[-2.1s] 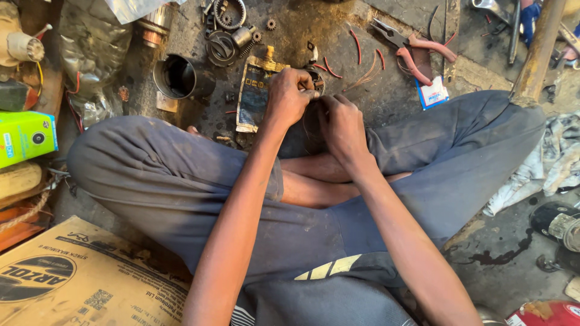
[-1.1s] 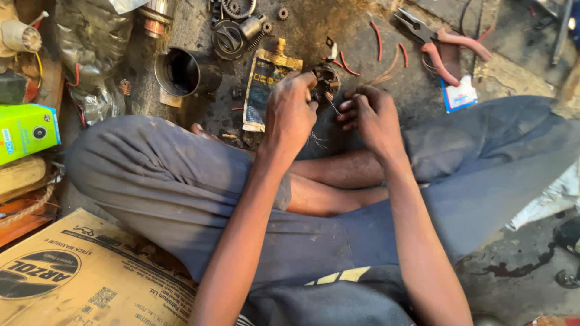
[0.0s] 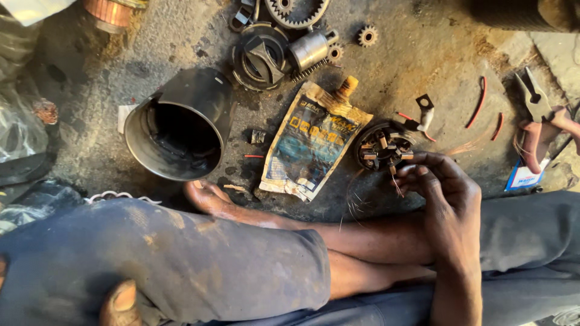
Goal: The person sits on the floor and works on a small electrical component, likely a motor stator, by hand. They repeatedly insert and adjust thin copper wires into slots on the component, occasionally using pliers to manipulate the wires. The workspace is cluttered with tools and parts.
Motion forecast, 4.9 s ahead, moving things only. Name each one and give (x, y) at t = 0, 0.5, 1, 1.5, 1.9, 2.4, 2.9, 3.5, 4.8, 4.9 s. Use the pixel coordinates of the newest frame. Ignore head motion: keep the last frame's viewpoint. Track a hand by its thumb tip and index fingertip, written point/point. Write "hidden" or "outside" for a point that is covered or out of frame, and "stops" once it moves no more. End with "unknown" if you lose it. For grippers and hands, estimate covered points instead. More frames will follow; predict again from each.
round motor brush holder: (382, 149) (375, 127) (382, 124) (381, 102) (379, 102) (383, 91) (381, 89) (383, 90) stops
left hand: (110, 229)/(63, 222) (274, 265)/(239, 234) (362, 128)/(355, 104) (373, 123)/(381, 115) (369, 119)/(375, 109) (377, 113)/(381, 102) (377, 112)/(380, 105) (377, 113)/(382, 103) stops
right hand: (422, 167)/(410, 159) (416, 156)/(400, 149) (437, 156)/(428, 145) (388, 163)/(398, 149) (392, 149)/(395, 136) (400, 132)/(404, 123) (405, 106)/(389, 117) (400, 138)/(409, 123) (399, 134)/(404, 125) (395, 135)/(402, 128)

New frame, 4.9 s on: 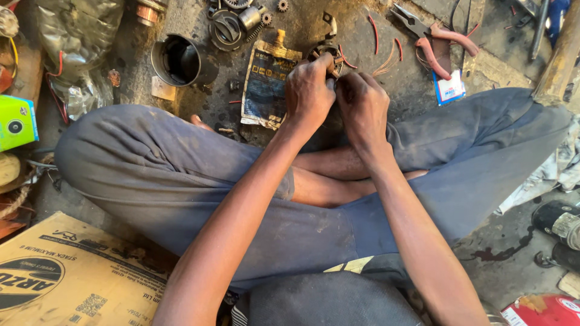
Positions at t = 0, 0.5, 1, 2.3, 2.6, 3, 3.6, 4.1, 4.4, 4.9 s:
thin copper wire strands: (386, 62) (386, 62) (386, 62) (386, 62) (386, 62) (386, 62) (368, 138) (354, 196) (358, 186) (362, 177)
left hand: (330, 79)/(329, 68) (330, 80)/(327, 70) (329, 80)/(327, 69) (309, 65)/(317, 50) (280, 64)/(275, 34) (205, 131)/(154, 111) (347, 178)/(340, 170) (348, 202)/(347, 203) (347, 193)/(344, 188) (348, 191)/(345, 187)
right hand: (339, 85)/(342, 78) (350, 66)/(341, 80) (340, 91)/(344, 77) (478, 131)/(494, 117) (456, 132)/(518, 101) (387, 99)/(388, 76) (370, 169)/(369, 159) (366, 203)/(367, 192) (367, 188)/(367, 194) (379, 163)/(370, 165)

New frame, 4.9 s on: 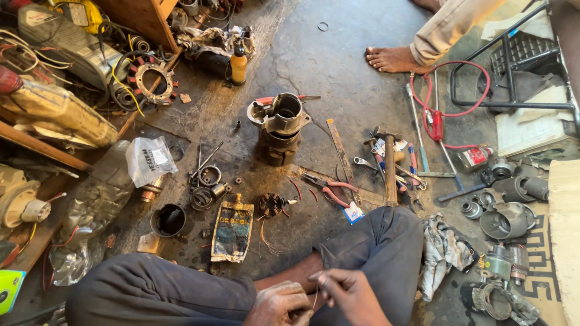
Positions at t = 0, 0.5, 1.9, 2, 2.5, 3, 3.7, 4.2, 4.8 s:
thin copper wire strands: (315, 298) (316, 293) (314, 309) (315, 310) (322, 316) (322, 319) (328, 309) (333, 316) hidden
left hand: (305, 313)/(301, 308) (304, 313)/(300, 308) (313, 308)/(317, 318) (309, 301)/(320, 318) (321, 312)/outside outside outside/(326, 323) (316, 316)/(313, 311) (320, 321)/(312, 314)
right hand: (325, 282)/(320, 286) (333, 285)/(324, 294) (322, 320)/(315, 301) (325, 319)/(322, 306) (331, 322)/(329, 311) outside/(333, 316) (336, 297)/(331, 303) outside outside

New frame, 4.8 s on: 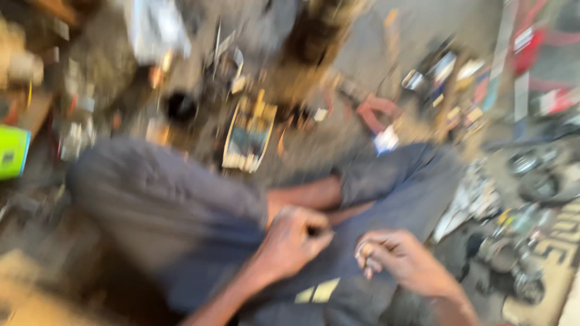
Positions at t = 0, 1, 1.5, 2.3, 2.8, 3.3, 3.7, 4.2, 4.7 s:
thin copper wire strands: hidden (328, 211) (334, 213) (347, 217) (338, 232) (353, 237) (335, 238) (345, 245) (355, 249)
left hand: (329, 238)/(321, 230) (315, 220)/(313, 222) (315, 220)/(310, 220) (330, 238)/(323, 232) (317, 225)/(314, 230) (328, 246)/(326, 252) (325, 246)/(325, 251) (338, 257)/(335, 254) (342, 263)/(339, 258)
right hand: (363, 249)/(359, 260) (339, 203)/(330, 208) (342, 214)/(338, 225) (378, 201)/(361, 209) (361, 246)/(355, 247) (389, 234)/(379, 240) (358, 248)/(351, 230) (355, 240)/(346, 234) (381, 238)/(368, 243)

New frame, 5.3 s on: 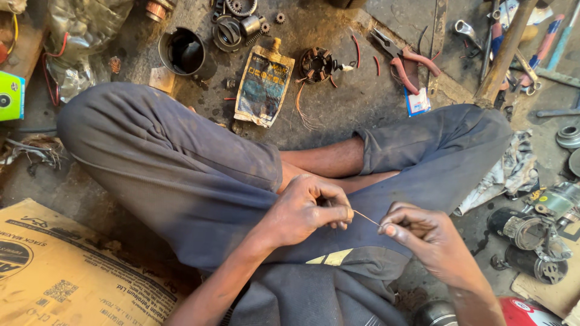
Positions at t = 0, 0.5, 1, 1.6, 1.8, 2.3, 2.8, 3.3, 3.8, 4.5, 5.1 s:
thin copper wire strands: (365, 217) (381, 209) (401, 212) (380, 204) (372, 202) (364, 179) (358, 175) (352, 145) (309, 96) (337, 133) (341, 122)
left hand: (349, 213)/(349, 221) (355, 213)/(356, 220) (390, 221)/(389, 198) (370, 201)/(371, 213) (362, 197)/(363, 210) (317, 170)/(313, 162) (310, 172)/(285, 164) (334, 143)/(340, 140) (319, 79)/(317, 74) (336, 124)/(330, 122) (314, 78)/(312, 73)
right hand: (387, 231)/(381, 232) (416, 217)/(414, 225) (418, 215)/(415, 225) (394, 213)/(391, 192) (382, 208)/(379, 191) (388, 181)/(386, 173) (379, 177)/(377, 166) (426, 162)/(457, 138) (408, 190)/(420, 169) (338, 132)/(339, 128) (344, 127)/(345, 120)

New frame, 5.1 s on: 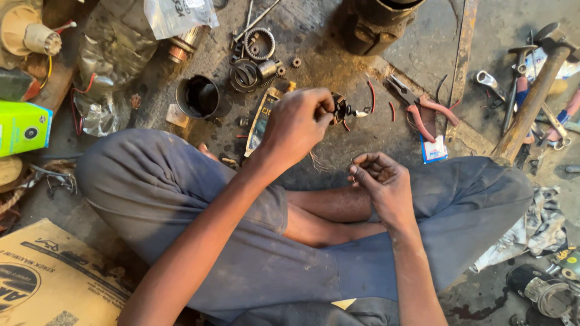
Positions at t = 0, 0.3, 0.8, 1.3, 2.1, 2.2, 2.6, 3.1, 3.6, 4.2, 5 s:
thin copper wire strands: (353, 163) (372, 140) (376, 115) hidden hidden hidden hidden hidden hidden hidden hidden
left hand: (328, 120)/(326, 115) (332, 125)/(328, 107) (335, 125)/(333, 111) (330, 119)/(336, 110) (332, 114)/(338, 115) (332, 112)/(337, 115) (331, 107)/(335, 106) (337, 112)/(336, 111) (329, 112)/(327, 112) (329, 111)/(331, 111) (330, 119)/(330, 118)
right hand: (356, 169)/(357, 162) (373, 149)/(374, 140) (377, 123)/(379, 113) (353, 118)/(348, 109) (349, 118)/(348, 109) (349, 117)/(349, 108) (347, 119)/(344, 111) (349, 119)/(343, 108) (348, 116)/(344, 110) (344, 123)/(344, 113) (343, 121)/(337, 111)

